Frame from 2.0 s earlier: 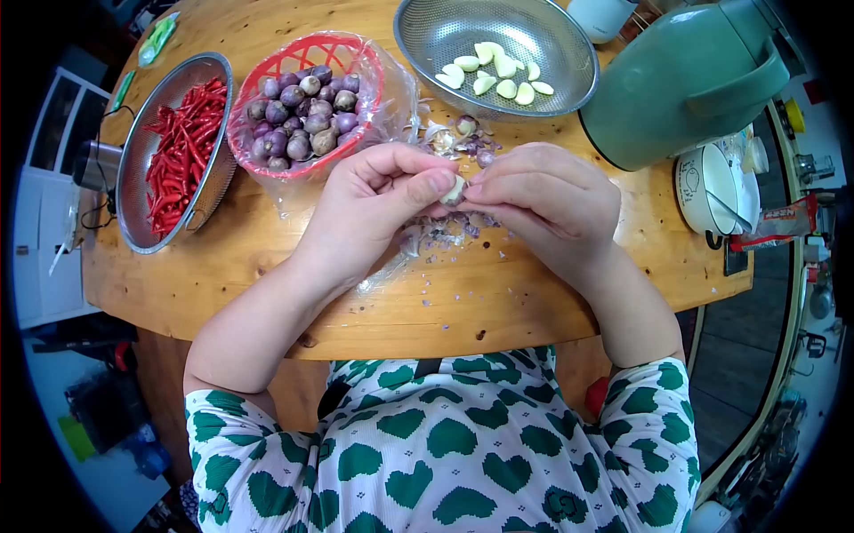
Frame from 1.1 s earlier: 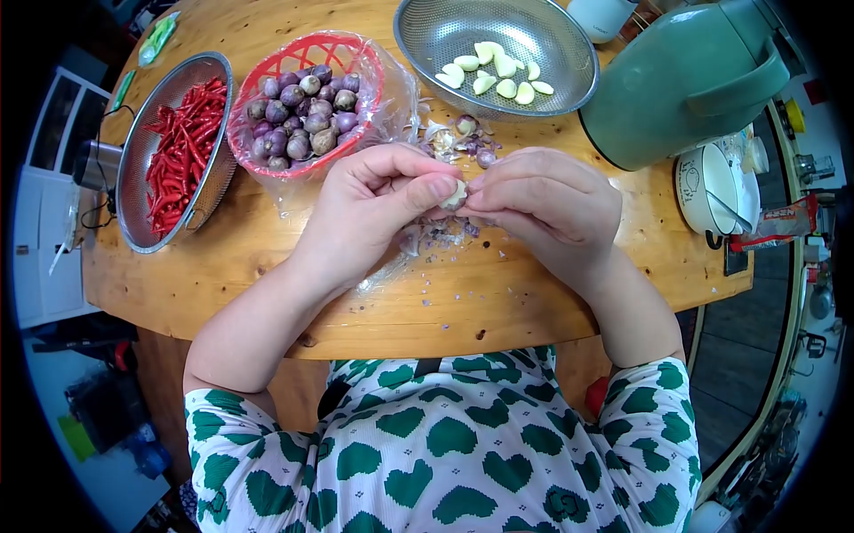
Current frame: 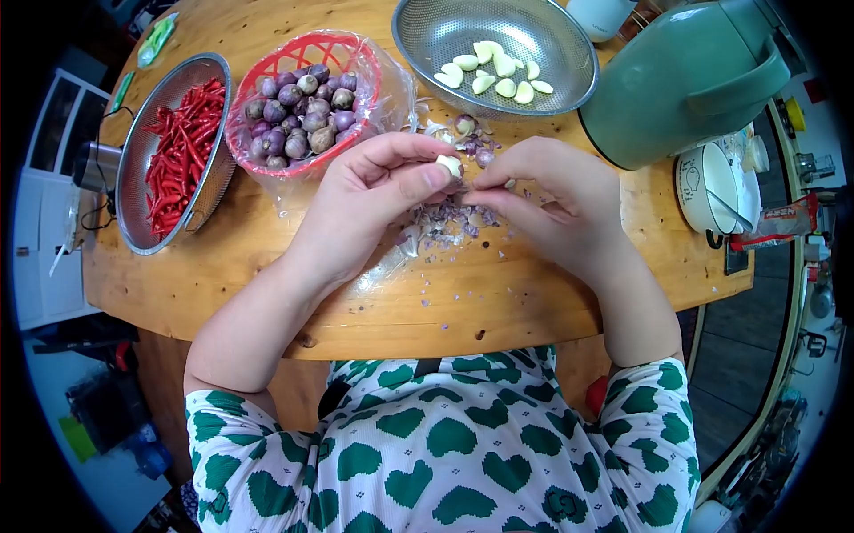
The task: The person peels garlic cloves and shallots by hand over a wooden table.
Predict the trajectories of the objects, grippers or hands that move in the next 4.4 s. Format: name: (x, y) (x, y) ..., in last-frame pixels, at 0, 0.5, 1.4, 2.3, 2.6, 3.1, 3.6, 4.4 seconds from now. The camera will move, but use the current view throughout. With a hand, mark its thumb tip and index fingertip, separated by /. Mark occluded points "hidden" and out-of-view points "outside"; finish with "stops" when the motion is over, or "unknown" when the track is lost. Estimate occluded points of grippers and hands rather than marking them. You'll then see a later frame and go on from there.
garlic clove: (450, 168) (456, 180) (459, 187) (459, 188) (459, 189) (446, 161) (453, 173) (459, 174)
left hand: (428, 169)/(445, 151) (443, 190)/(458, 161) (448, 194)/(465, 170) (448, 194)/(466, 173) (438, 187)/(461, 169) (424, 155)/(448, 135) (423, 167)/(452, 147) (437, 180)/(458, 156)
right hand: (479, 205)/(486, 182) (481, 199)/(481, 186) (483, 202)/(482, 187) (483, 208)/(483, 191) (473, 209)/(478, 196) (482, 198)/(483, 180) (482, 185)/(484, 165) (485, 192)/(489, 181)

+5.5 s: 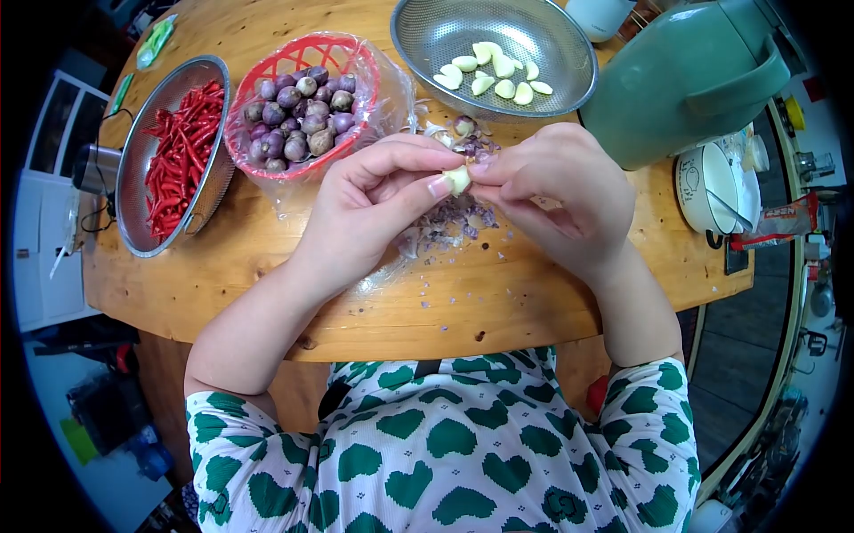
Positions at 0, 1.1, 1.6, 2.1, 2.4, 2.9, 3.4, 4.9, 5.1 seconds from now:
garlic clove: (458, 180) (457, 184) (456, 183) (456, 188) (440, 169) (450, 176) (455, 186) stops
left hand: (441, 187)/(455, 163) (434, 184)/(443, 171) (433, 183)/(442, 170) (432, 188)/(449, 169) (419, 163)/(429, 145) (440, 189)/(435, 160) (444, 202)/(441, 166) (445, 197)/(442, 161) (443, 194)/(444, 166)
right hand: (487, 196)/(492, 188) (477, 203)/(488, 188) (476, 205)/(487, 191) (475, 213)/(479, 201) (477, 204)/(489, 188) (477, 198)/(487, 179) (482, 211)/(484, 197) (483, 205)/(489, 191) (484, 202)/(489, 188)

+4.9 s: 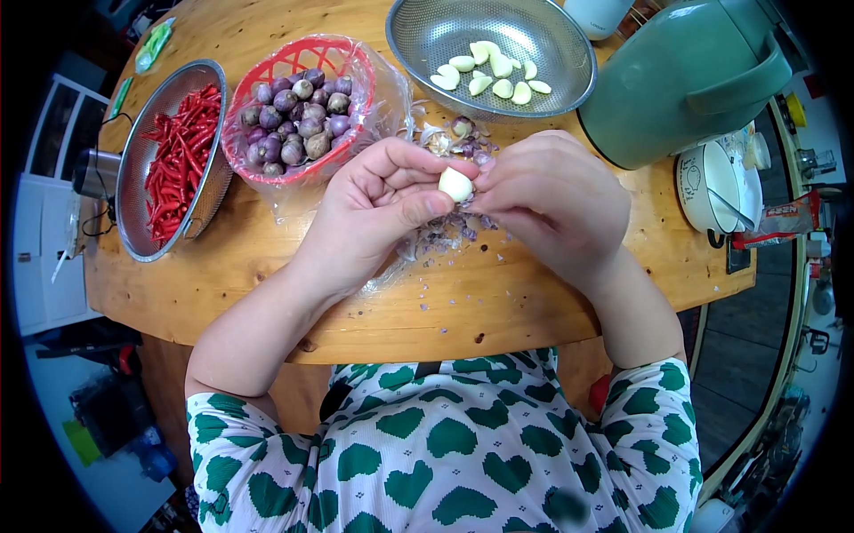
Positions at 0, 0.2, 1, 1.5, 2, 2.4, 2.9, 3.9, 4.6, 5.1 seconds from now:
garlic clove: (455, 185) (454, 185) (437, 165) (450, 180) (450, 183) (448, 184) (446, 180) (451, 183) (450, 188) (441, 165)
left hand: (440, 201)/(438, 164) (439, 198)/(440, 169) (414, 161)/(439, 133) (437, 191)/(448, 140) (436, 200)/(446, 152) (436, 199)/(444, 154) (433, 202)/(441, 159) (436, 196)/(446, 153) (440, 205)/(451, 158) (420, 175)/(439, 135)
right hand: (480, 208)/(485, 195) (480, 206)/(485, 192) (483, 195)/(487, 177) (474, 204)/(477, 188) (478, 204)/(477, 193) (472, 202)/(472, 189) (472, 212)/(475, 185) (481, 204)/(481, 186) (479, 201)/(477, 185) (471, 220)/(469, 206)

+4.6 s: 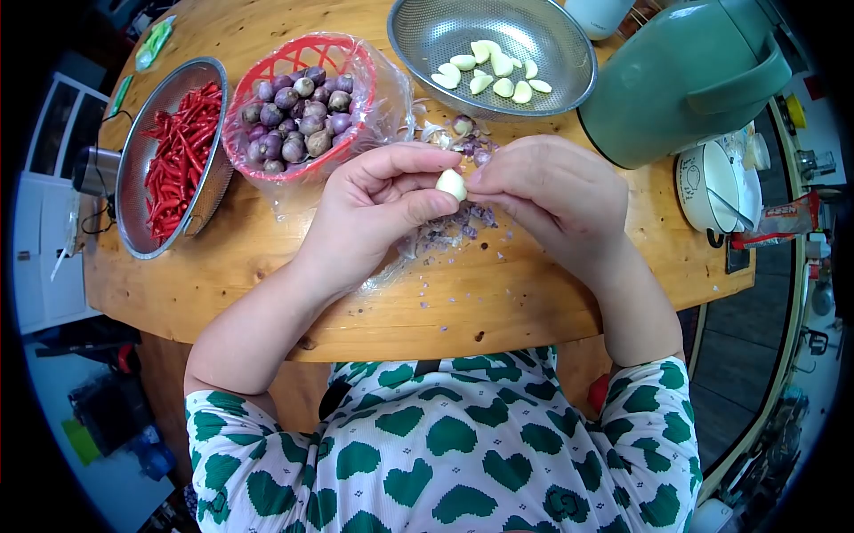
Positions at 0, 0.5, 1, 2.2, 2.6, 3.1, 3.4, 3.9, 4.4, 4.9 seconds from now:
garlic clove: (452, 185) (443, 162) (456, 179) (447, 170) (454, 179) (460, 184) (442, 154) (456, 171) (456, 174) (450, 163)
left hand: (442, 202)/(454, 155) (422, 172)/(441, 133) (439, 191)/(453, 148) (433, 184)/(445, 149) (437, 195)/(446, 147) (445, 198)/(446, 153) (420, 165)/(430, 125) (437, 181)/(451, 141) (439, 186)/(452, 143) (425, 173)/(443, 132)
right hand: (481, 199)/(480, 183) (473, 217)/(471, 203) (484, 194)/(485, 180) (476, 210)/(479, 194) (494, 186)/(486, 166) (487, 194)/(493, 190) (469, 219)/(482, 211) (472, 195)/(480, 178) (478, 195)/(483, 177) (478, 202)/(482, 189)

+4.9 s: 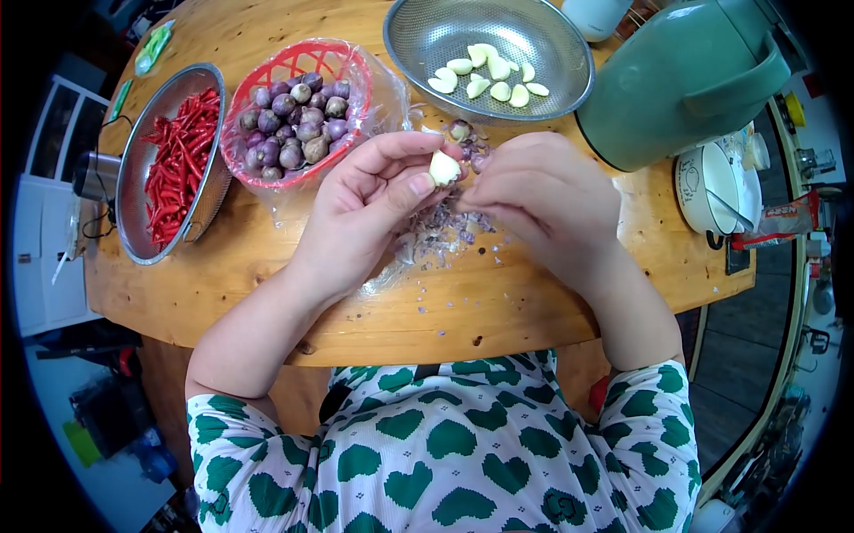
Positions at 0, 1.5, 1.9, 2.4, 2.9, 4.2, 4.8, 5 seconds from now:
garlic clove: (444, 169) (448, 187) (449, 187) (450, 191) (439, 180) (439, 193) (445, 201) (421, 175)
left hand: (420, 179)/(438, 138) (439, 200)/(436, 163) (441, 201)/(434, 164) (434, 204)/(433, 169) (425, 195)/(423, 150) (432, 215)/(424, 174) (443, 219)/(424, 187) (424, 188)/(408, 169)

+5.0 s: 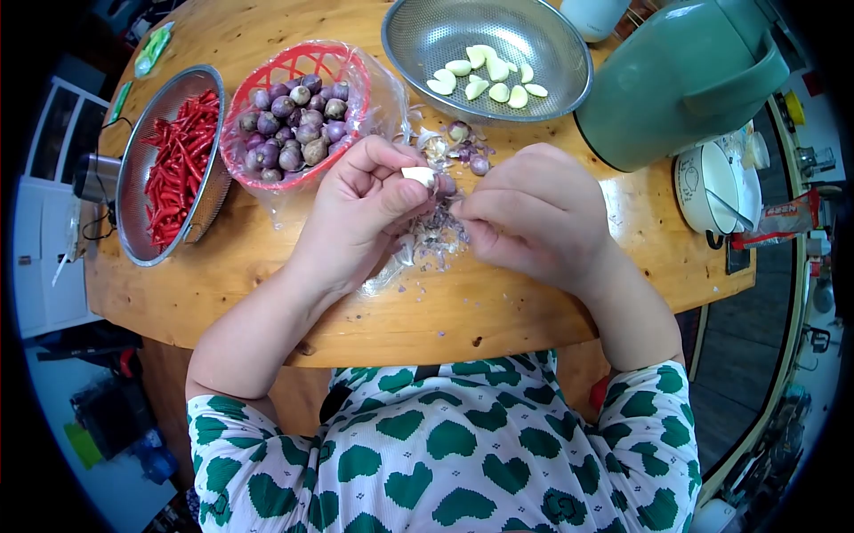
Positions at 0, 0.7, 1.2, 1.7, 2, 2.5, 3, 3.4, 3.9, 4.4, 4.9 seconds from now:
garlic clove: (419, 176) (442, 191) (450, 202) (451, 204) (449, 202) (447, 203) (436, 192) (446, 207) (443, 198) (439, 175) (447, 194)
left hand: (422, 190)/(405, 171) (432, 205)/(442, 166) (442, 218)/(458, 182) (443, 223)/(460, 187) (440, 222)/(458, 184) (439, 224)/(457, 185) (432, 214)/(431, 176) (440, 227)/(445, 187) (435, 219)/(447, 181) (416, 182)/(430, 147) (426, 197)/(450, 170)
right hand: (466, 222)/(473, 210) (460, 209)/(464, 185) (473, 217)/(479, 202) (475, 217)/(480, 203) (475, 221)/(479, 204) (474, 223)/(479, 209) (467, 203)/(459, 183) (475, 188)/(471, 174) (469, 195)/(463, 179) (475, 186)/(475, 173) (470, 204)/(476, 188)

